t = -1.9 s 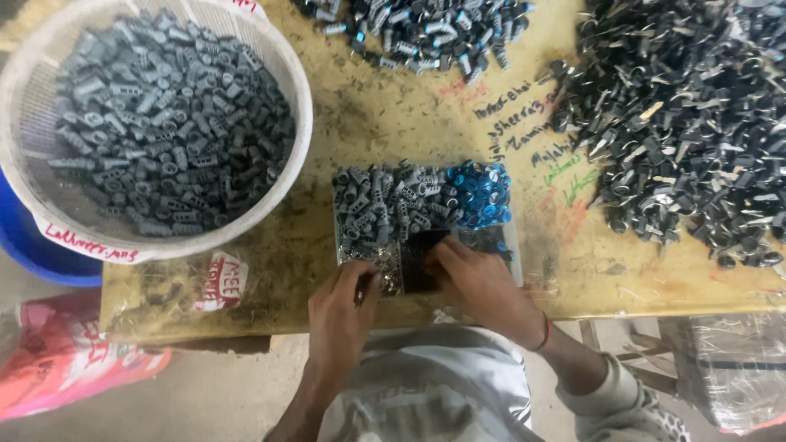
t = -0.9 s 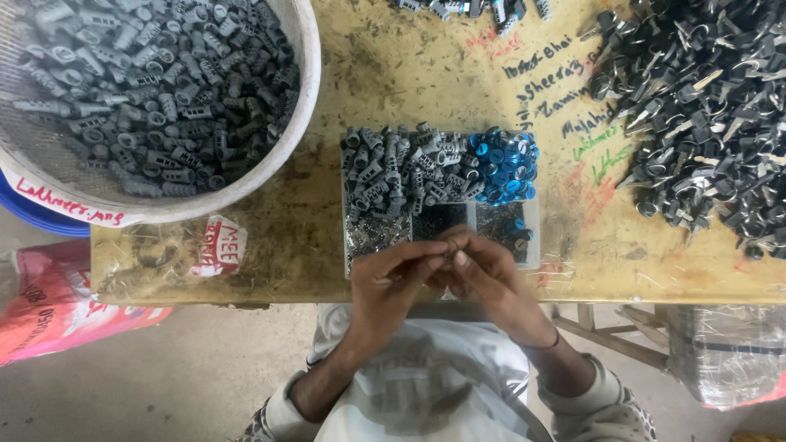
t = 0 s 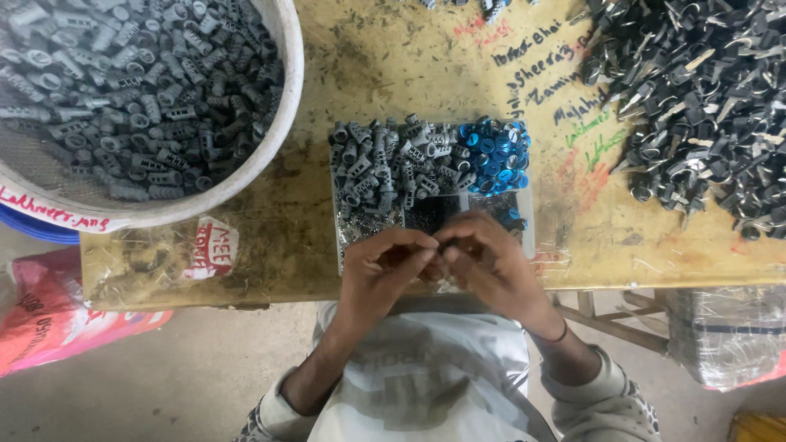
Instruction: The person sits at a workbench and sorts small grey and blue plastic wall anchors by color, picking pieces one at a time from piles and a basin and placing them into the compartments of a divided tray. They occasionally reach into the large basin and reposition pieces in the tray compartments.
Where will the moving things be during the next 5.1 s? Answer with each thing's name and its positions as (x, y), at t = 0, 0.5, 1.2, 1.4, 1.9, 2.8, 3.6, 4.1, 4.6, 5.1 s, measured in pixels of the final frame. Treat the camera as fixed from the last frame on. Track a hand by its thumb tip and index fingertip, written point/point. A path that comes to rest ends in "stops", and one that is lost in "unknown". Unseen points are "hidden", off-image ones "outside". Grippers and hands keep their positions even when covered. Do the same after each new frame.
tiny metal lock shutter: (440, 249) (437, 258) (434, 269) (437, 268) (430, 267) (420, 265) (427, 258) (427, 273) (431, 274) (425, 282)
left hand: (424, 255)/(431, 244) (423, 264)/(432, 252) (430, 273)/(430, 263) (429, 275)/(431, 266) (427, 278)/(431, 279) (415, 269)/(420, 265) (419, 257)/(426, 255) (419, 274)/(423, 266) (423, 276)/(425, 268) (424, 290)/(423, 288)
right hand: (451, 253)/(445, 241) (443, 260)/(436, 259) (445, 270)/(436, 254) (448, 262)/(440, 255) (444, 273)/(445, 261) (504, 244)/(497, 226) (441, 274)/(447, 264) (441, 284)/(443, 277) (443, 286)/(448, 278) (446, 303)/(438, 289)

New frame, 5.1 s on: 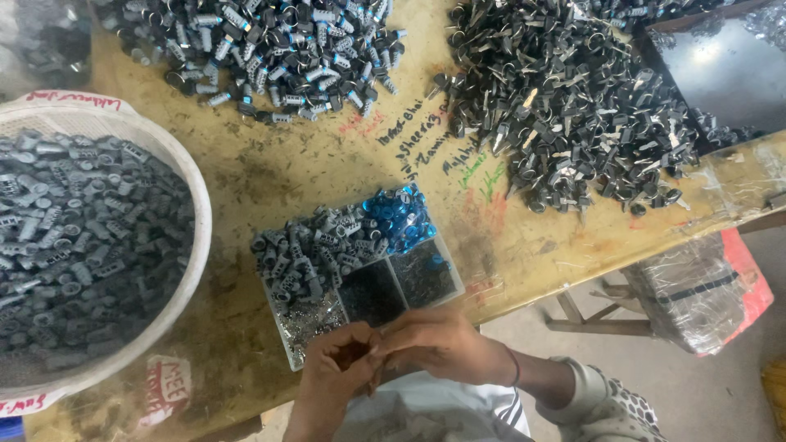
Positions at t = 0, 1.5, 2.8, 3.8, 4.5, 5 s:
grey lock cylinder: hidden hidden hidden (377, 256) (380, 322) (371, 327)
left hand: (380, 355)/(378, 354) (370, 354)/(375, 348) (370, 342)/(376, 343) (371, 341)/(374, 335) (370, 336)/(373, 331) (362, 337)/(365, 334)
right hand: (396, 361)/(382, 351) (379, 356)/(369, 337) (378, 336)/(369, 327) (379, 278)/(374, 260) (388, 334)/(379, 314) (387, 333)/(366, 311)

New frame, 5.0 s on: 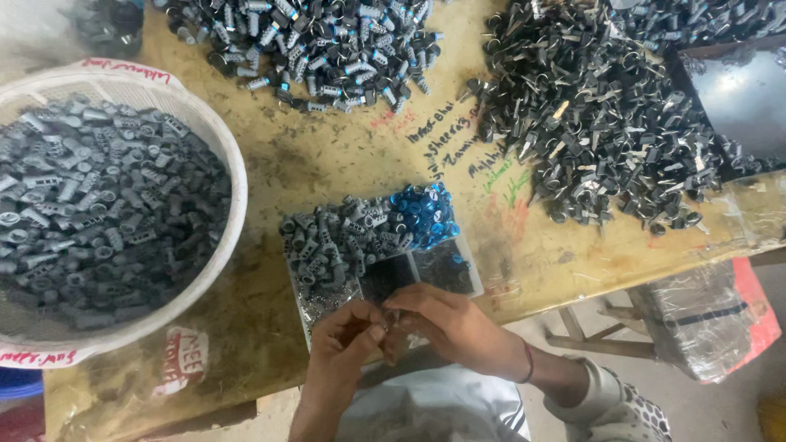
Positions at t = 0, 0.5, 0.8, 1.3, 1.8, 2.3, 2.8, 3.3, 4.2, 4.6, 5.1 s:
grey lock cylinder: (392, 318) (395, 318) (397, 324) (395, 322) (394, 320) (394, 312) (395, 312) (396, 312) (401, 312) (411, 306) (419, 302)
left hand: (379, 329)/(381, 326) (384, 324)/(383, 327) (387, 326)/(385, 332) (389, 328)/(388, 335) (392, 335)/(384, 318) (387, 321)/(389, 311) (391, 321)/(387, 316) (390, 322)/(389, 313) (394, 336)/(403, 319) (401, 333)/(406, 311) (409, 346)/(415, 326)
right hand: (406, 325)/(389, 301) (412, 326)/(395, 302) (433, 331)/(397, 307) (435, 332)/(403, 309) (414, 339)/(404, 307) (441, 235)/(421, 217) (429, 231)/(424, 216) (429, 231)/(425, 220) (427, 315)/(408, 294) (439, 308)/(423, 287) (435, 302)/(433, 296)

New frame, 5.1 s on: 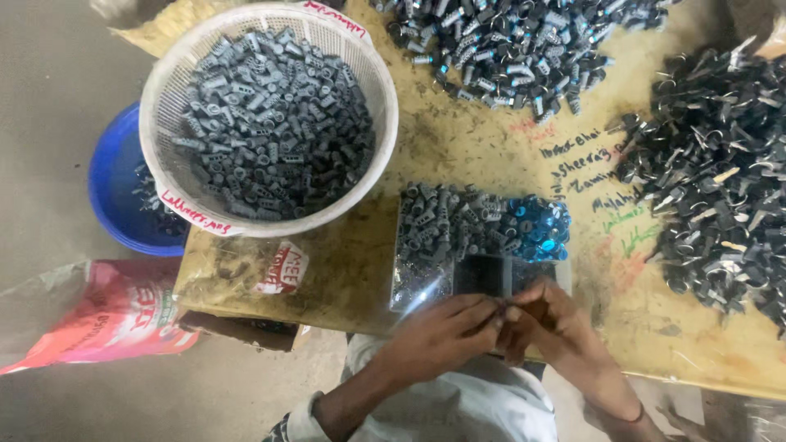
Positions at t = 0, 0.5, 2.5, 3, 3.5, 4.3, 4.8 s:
grey lock cylinder: (501, 308) hidden (506, 279) (500, 283) (498, 293) hidden hidden
blue metal cap: hidden hidden (511, 278) (505, 282) (504, 292) hidden hidden
left hand: (479, 344)/(494, 327) (482, 339)/(486, 316) (498, 307)/(498, 289) (493, 302)/(492, 285) (491, 312)/(495, 294) (494, 333)/(499, 316) (509, 354)/(514, 329)
right hand: (515, 315)/(514, 309) (483, 319)/(489, 308) unknown

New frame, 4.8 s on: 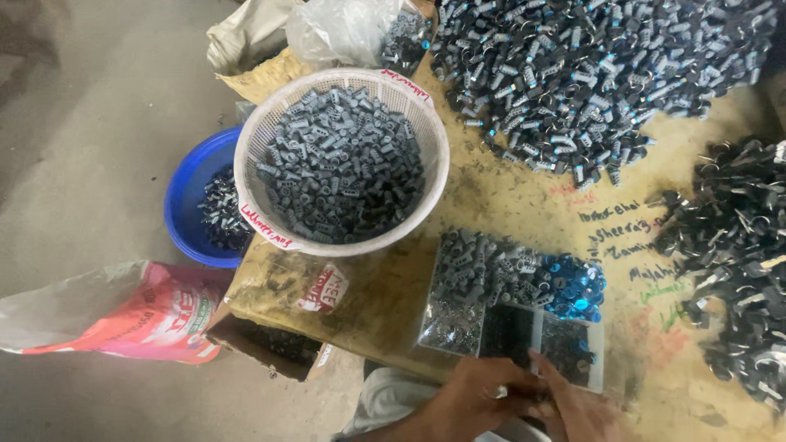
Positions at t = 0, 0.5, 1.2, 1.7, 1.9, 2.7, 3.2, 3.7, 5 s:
tiny metal lock shutter: hidden hidden hidden hidden (463, 343) (485, 346) (476, 352) (473, 357) (467, 360)
left hand: (536, 410)/(542, 384) (442, 344)/(445, 335) (444, 346)/(455, 329) (448, 341)/(450, 329) (463, 346)/(464, 336) (479, 351)/(480, 340) (454, 358)/(457, 346) (447, 364)/(454, 353) (459, 356)/(465, 353)
right hand: (555, 395)/(559, 354) (598, 352)/(601, 335) (518, 360)/(509, 325) (526, 354)/(519, 330) (519, 349)/(517, 333) (517, 358)/(515, 335) (501, 354)/(493, 351) (501, 364)/(494, 359) (547, 365)/(551, 338)

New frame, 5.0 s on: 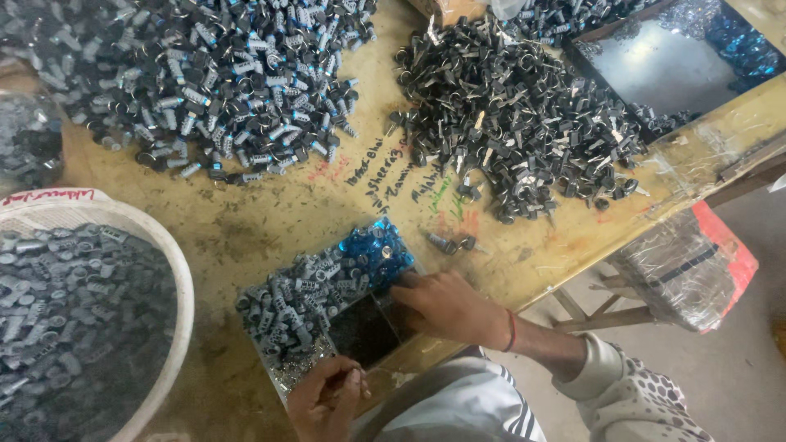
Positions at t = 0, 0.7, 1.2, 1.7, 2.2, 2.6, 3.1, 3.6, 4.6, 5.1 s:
grey lock cylinder: hidden hidden hidden hidden (355, 284) (378, 366) (369, 367) (368, 363) stops
blue metal cap: hidden hidden hidden hidden hidden hidden hidden hidden (394, 270) (401, 244)
tiny metal lock shutter: (360, 372) (370, 358) (371, 364) (372, 378) (375, 377) (367, 375) hidden hidden hidden hidden
left hand: (351, 375)/(354, 368) (358, 367)/(364, 359) (365, 370)/(365, 363) (370, 387)/(370, 382) (373, 382)/(375, 379) (364, 380)/(366, 378) (370, 379)/(368, 383) (371, 373)/(359, 357) (360, 368)/(356, 358) (363, 370)/(360, 364)
right hand: (413, 320)/(400, 297) (384, 360)/(381, 352) (383, 365)/(371, 353) (393, 377)/(372, 375) (361, 294)/(355, 279) (391, 376)/(364, 352) (402, 367)/(366, 364) (405, 345)/(386, 319) (405, 260)/(391, 253) (409, 246)/(397, 239)

